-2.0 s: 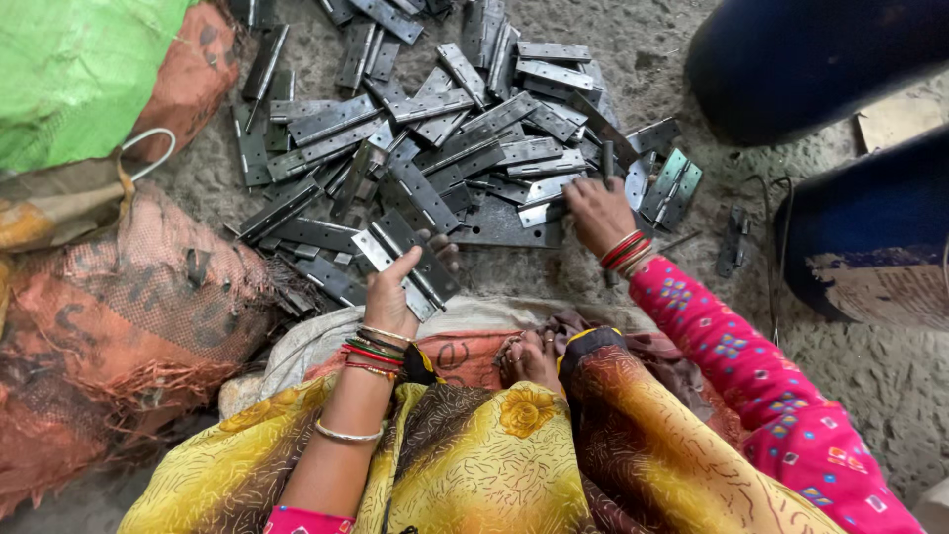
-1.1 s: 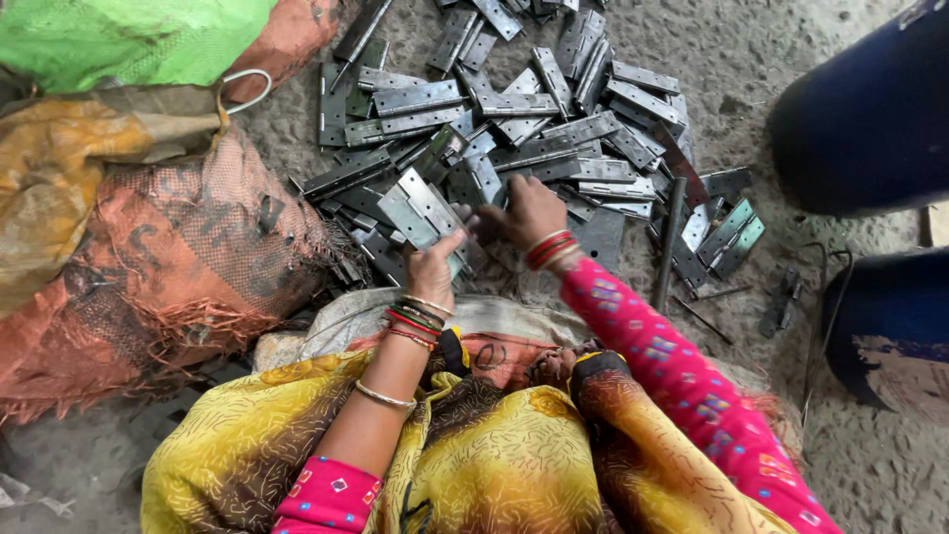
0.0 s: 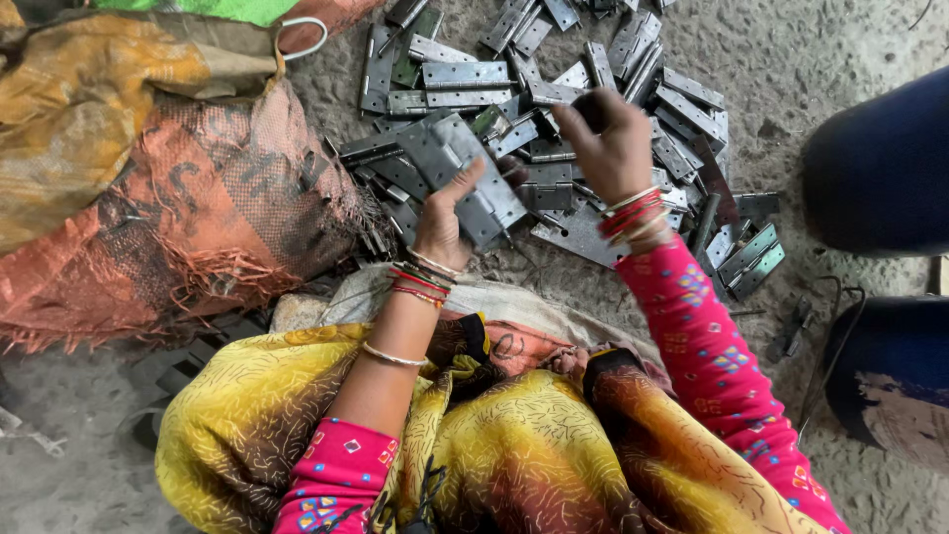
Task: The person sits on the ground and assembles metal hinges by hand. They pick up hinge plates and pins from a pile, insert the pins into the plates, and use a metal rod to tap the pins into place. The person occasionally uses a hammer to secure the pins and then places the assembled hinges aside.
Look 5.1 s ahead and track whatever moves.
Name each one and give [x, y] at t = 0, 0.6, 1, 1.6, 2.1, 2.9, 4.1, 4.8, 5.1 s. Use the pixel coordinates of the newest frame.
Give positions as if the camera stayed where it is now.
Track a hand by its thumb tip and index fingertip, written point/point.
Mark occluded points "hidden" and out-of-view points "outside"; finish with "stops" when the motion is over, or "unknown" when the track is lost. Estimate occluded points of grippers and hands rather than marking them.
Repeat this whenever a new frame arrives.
stack of metal hinges: [463, 178] [445, 186] [466, 197] [478, 207] [466, 208] [473, 207] [476, 216] stops
steel hinge: [549, 187] [523, 166] [470, 194] hidden hidden hidden hidden hidden hidden
steel hinge: hidden hidden [553, 159] [546, 143] [470, 205] hidden hidden hidden hidden
steel hinge: hidden hidden hidden hidden hidden hidden [568, 228] [572, 227] [564, 186]
left hand: [476, 166]/[486, 168] [463, 171]/[471, 168] [480, 190]/[487, 187] [475, 186]/[495, 193] [484, 197]/[493, 194] [482, 196]/[491, 194] [487, 202]/[502, 202] [480, 212]/[497, 211] [481, 211]/[496, 214]
right hand: [551, 128]/[562, 126] [531, 157]/[538, 161] [563, 169]/[571, 128] [575, 140]/[574, 144] [531, 183]/[544, 173] [523, 179]/[532, 157] [577, 262]/[587, 233] [570, 252]/[582, 249] [589, 240]/[577, 197]

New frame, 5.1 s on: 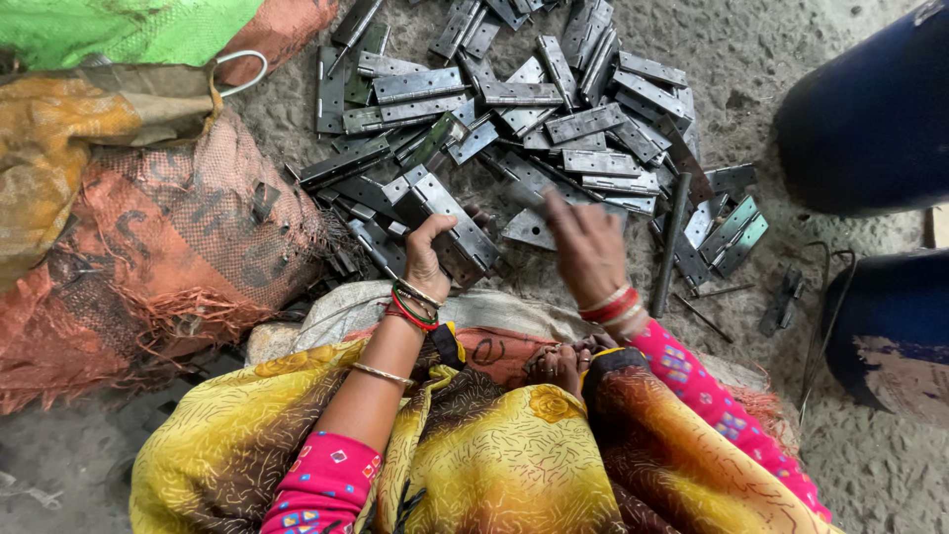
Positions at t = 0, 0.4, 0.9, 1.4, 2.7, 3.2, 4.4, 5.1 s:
stack of metal hinges: [443, 225] [445, 226] [446, 227] [442, 225] [439, 230] [445, 232] [485, 255] [589, 233]
steel hinge: [528, 181] [524, 206] [522, 210] [552, 171] [448, 227] hidden hidden hidden
steel hinge: [601, 163] [601, 163] [601, 163] [601, 163] [582, 178] [553, 227] [492, 246] hidden
left hand: [448, 218]/[465, 218] [451, 221]/[468, 220] [454, 213]/[468, 214] [448, 212]/[459, 211] [449, 220]/[465, 217] [452, 219]/[470, 215] [492, 241]/[488, 230] [611, 252]/[587, 205]
right hand: [562, 231]/[542, 190] [562, 239]/[555, 203] [543, 241]/[556, 220] [579, 207]/[587, 199] [580, 197]/[590, 172] [587, 241]/[564, 207] [512, 260]/[513, 255] [629, 296]/[652, 296]

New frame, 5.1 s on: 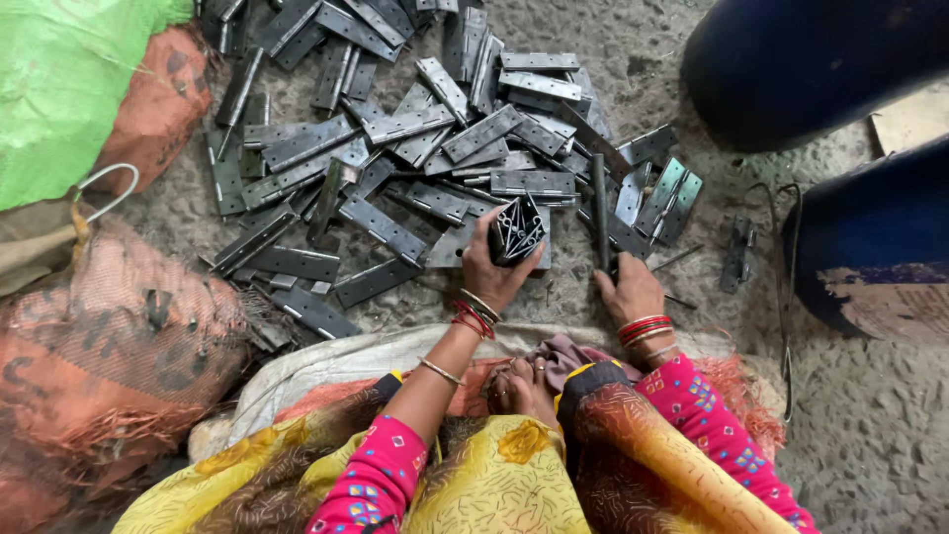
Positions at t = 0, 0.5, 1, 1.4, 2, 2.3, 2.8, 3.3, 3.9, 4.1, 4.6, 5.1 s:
metal rod: [601, 220] [622, 213] [563, 227] [888, 260] [837, 207] [512, 221] [496, 242] [521, 229] [577, 192] [668, 147] [603, 180] [567, 174]
right hand: [595, 270]/[619, 263] [642, 249]/[625, 267] [597, 273]/[586, 262] [833, 298]/[793, 246] [765, 284]/[700, 252] [577, 279]/[577, 286] [548, 285]/[561, 291] [559, 266]/[574, 281] [611, 254]/[604, 271] [664, 267]/[643, 271] [627, 278]/[623, 291] [610, 271]/[608, 294]

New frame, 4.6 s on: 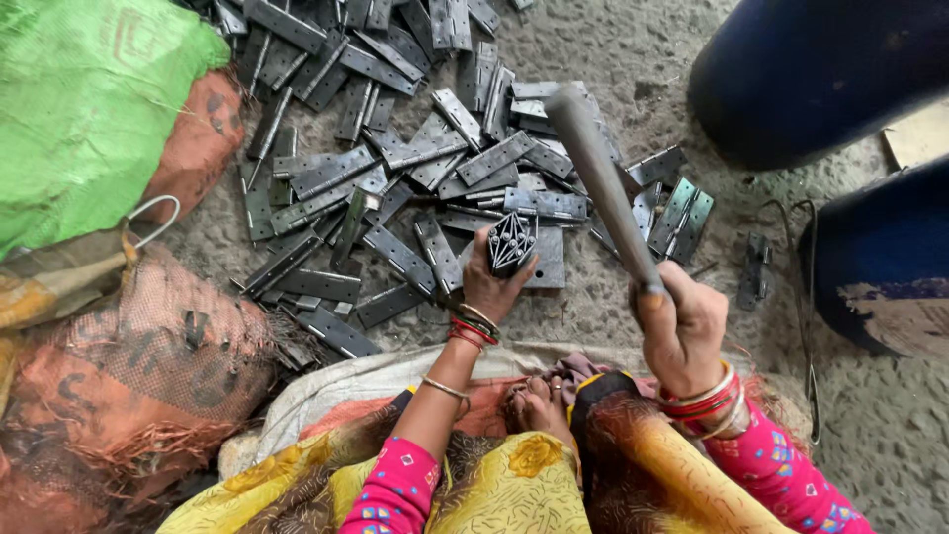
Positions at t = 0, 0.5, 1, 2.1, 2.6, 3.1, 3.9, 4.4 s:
metal rod: [605, 193] [572, 188] [598, 257] [611, 249] stops
stack of metal hinges: [510, 243] [511, 236] [501, 231] [794, 161] hidden hidden hidden hidden
stack of metal hinges: hidden hidden hidden [587, 241] [490, 224] [440, 234] [436, 292] [473, 287]
left hand: [535, 254]/[501, 226] [537, 253]/[503, 225] [531, 251]/[493, 225] [600, 256]/[604, 230] [516, 228]/[505, 208] [467, 243]/[453, 212] [457, 292]/[454, 277] [484, 287]/[486, 287]
right hand: [632, 285]/[629, 299] [616, 280]/[615, 302] [626, 297]/[644, 310] [762, 251]/[772, 243] unknown

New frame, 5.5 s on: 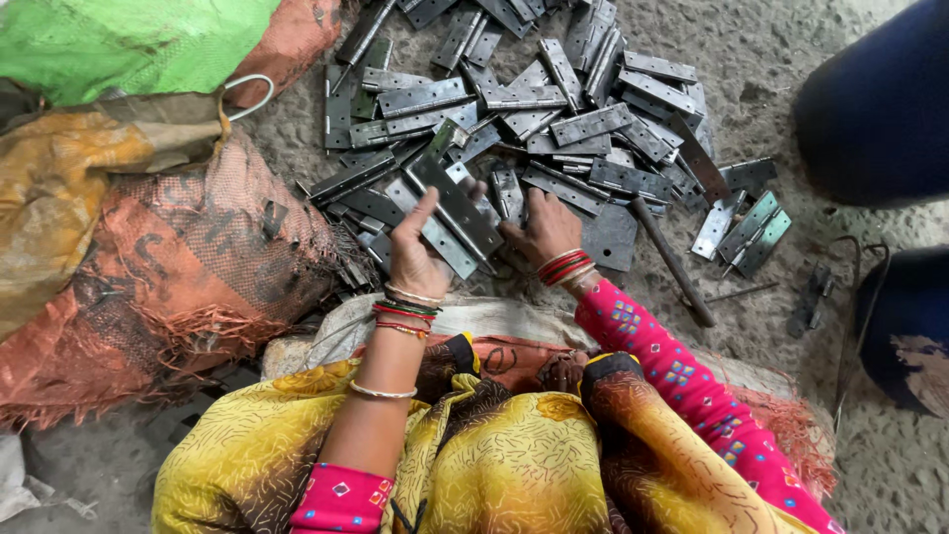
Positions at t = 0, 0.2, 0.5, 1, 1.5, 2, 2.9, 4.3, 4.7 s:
stack of metal hinges: [445, 212] [457, 240] [472, 247] [475, 251] [496, 247] [480, 259] [439, 251] [474, 266] [400, 228]
steel hinge: [507, 194] [506, 192] [569, 150] [524, 241] [513, 236] [483, 257] hidden hidden hidden
left hand: [432, 192]/[460, 186] [461, 207]/[472, 203] [487, 227]/[486, 224] [500, 231]/[486, 242] [485, 223]/[502, 230] [486, 236]/[489, 233] [444, 221]/[424, 241] [492, 233]/[474, 253] [399, 193]/[402, 196]
right hand: [501, 224]/[532, 203] [509, 227]/[526, 214] [566, 199]/[577, 200] [543, 269]/[550, 260] [551, 239]/[543, 252] [555, 191]/[562, 189] [469, 218]/[477, 205] [544, 253]/[539, 251] [486, 238]/[472, 211]

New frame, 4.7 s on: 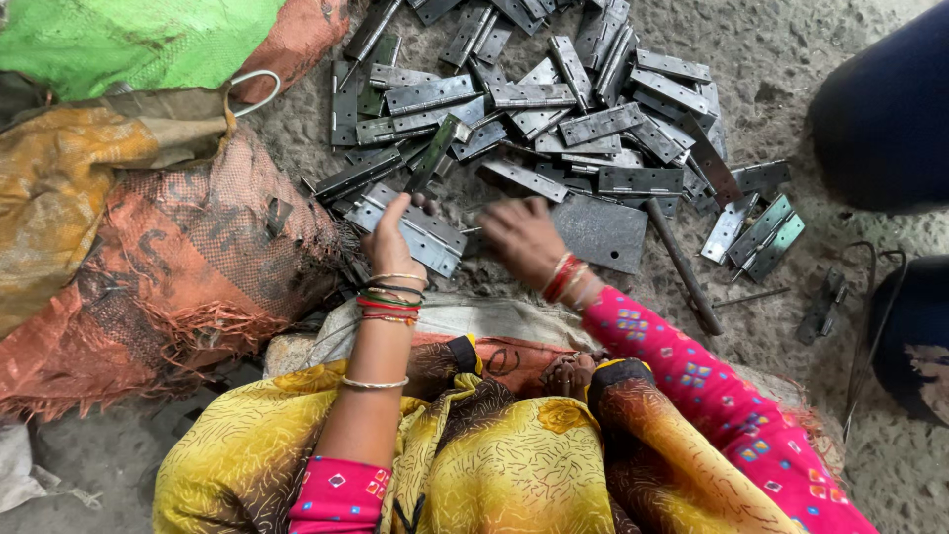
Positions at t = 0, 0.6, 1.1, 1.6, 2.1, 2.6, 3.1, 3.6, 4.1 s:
stack of metal hinges: [408, 230] [408, 229] [434, 239] [456, 242] [482, 233] [478, 259] [489, 264] stops
steel hinge: [641, 181] [641, 181] [641, 181] [641, 181] [641, 181] [622, 185] [582, 200] [508, 260] hidden
steel hinge: hidden [478, 227] [482, 220] [495, 216] [482, 228] hidden hidden hidden hidden
greenish steel hinge: [767, 237] [767, 237] [767, 237] [767, 237] [767, 237] [767, 237] [767, 237] [763, 233] [749, 249]
left hand: [408, 195]/[410, 197] [402, 193]/[407, 195] [442, 198]/[449, 200] [466, 216]/[454, 216] [442, 212]/[488, 207] [486, 236]/[493, 233] [481, 229]/[496, 235] [490, 238]/[502, 240] [494, 241]/[500, 239]
right hand: [493, 240]/[480, 213] [478, 227]/[475, 215] [498, 214]/[493, 202] [530, 219]/[533, 209] [504, 277]/[507, 254] [628, 194]/[636, 173] [592, 203]/[607, 197] [703, 231]/[729, 238] [754, 246]/[757, 248]

